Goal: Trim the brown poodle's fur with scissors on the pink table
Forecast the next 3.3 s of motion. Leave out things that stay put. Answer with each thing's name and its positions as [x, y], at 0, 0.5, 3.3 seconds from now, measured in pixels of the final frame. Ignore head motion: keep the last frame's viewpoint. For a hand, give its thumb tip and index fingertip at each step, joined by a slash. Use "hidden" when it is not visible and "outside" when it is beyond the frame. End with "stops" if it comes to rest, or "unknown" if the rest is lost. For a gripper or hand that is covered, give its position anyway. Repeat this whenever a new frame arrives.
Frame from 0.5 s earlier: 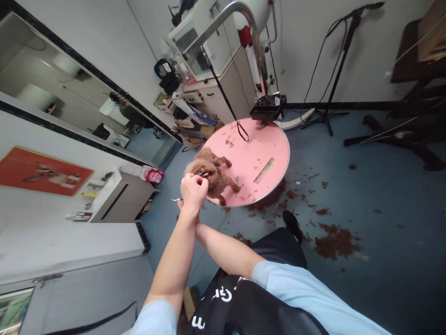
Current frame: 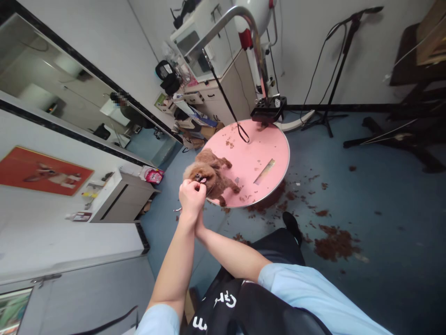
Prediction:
left hand: [201, 184]/[203, 189] [200, 188]/[201, 194] [227, 200]/[231, 199]

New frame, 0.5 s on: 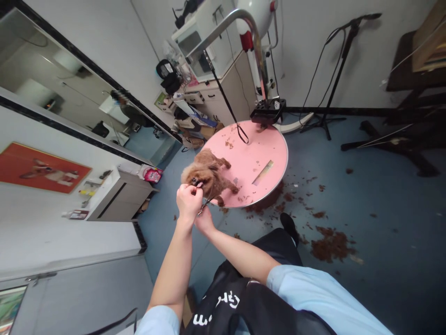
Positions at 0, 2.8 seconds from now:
left hand: [199, 188]/[200, 193] [226, 200]/[230, 199]
right hand: [193, 210]/[197, 206] [270, 168]/[266, 167]

